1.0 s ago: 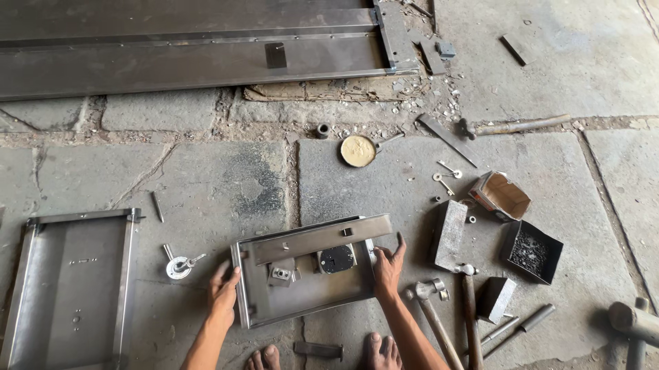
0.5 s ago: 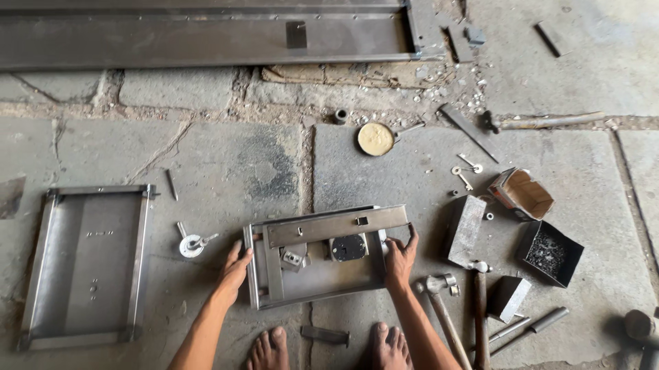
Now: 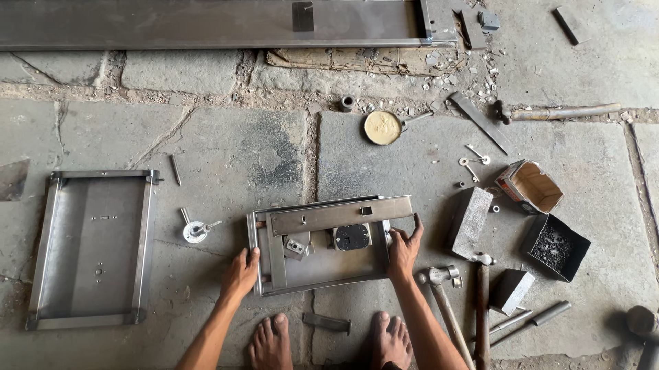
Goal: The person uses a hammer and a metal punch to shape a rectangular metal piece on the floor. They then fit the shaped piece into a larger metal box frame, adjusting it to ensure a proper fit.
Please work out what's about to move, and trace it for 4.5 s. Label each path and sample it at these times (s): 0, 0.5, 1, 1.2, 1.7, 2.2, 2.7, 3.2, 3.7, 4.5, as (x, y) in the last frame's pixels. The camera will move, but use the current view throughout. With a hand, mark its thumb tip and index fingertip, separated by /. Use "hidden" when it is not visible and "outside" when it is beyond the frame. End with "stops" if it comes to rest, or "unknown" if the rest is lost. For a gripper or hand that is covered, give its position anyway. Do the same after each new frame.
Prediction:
long steel plate with square cutout: (341, 216) (339, 215) (327, 217) (331, 216) (326, 219) (337, 219) (338, 216) (331, 226) (340, 228) (343, 230)
left hand: (255, 248)/(243, 246) (250, 237)/(241, 229) (250, 237)/(233, 223) (249, 238)/(237, 226) (249, 241)/(234, 229) (248, 242)/(236, 233) (250, 257)/(237, 255) (253, 251)/(237, 237) (255, 255)/(240, 243) (255, 258)/(240, 244)
right hand: (394, 232)/(416, 215) (394, 232)/(414, 214) (392, 235)/(401, 214) (391, 233)/(405, 214) (390, 236)/(400, 216) (388, 234)/(410, 216) (390, 232)/(410, 215) (389, 245)/(398, 225) (389, 245)/(403, 226) (389, 246)/(407, 226)

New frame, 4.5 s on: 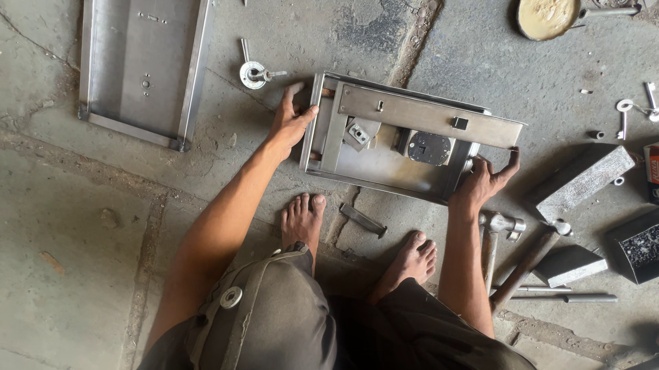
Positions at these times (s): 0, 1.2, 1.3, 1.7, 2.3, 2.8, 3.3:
long steel plate with square cutout: (429, 116) (415, 113) (417, 114) (417, 115) (427, 119) (430, 119) (410, 120)
left hand: (316, 110)/(303, 85) (315, 111)/(299, 88) (314, 111)/(302, 91) (315, 113)/(299, 87) (315, 112)/(304, 93) (311, 125)/(300, 121) (308, 125)/(294, 105)
right hand: (477, 160)/(516, 147) (473, 162)/(501, 143) (473, 162)/(505, 145) (475, 164)/(502, 144) (474, 162)/(515, 150) (474, 164)/(516, 152) (472, 166)/(495, 147)

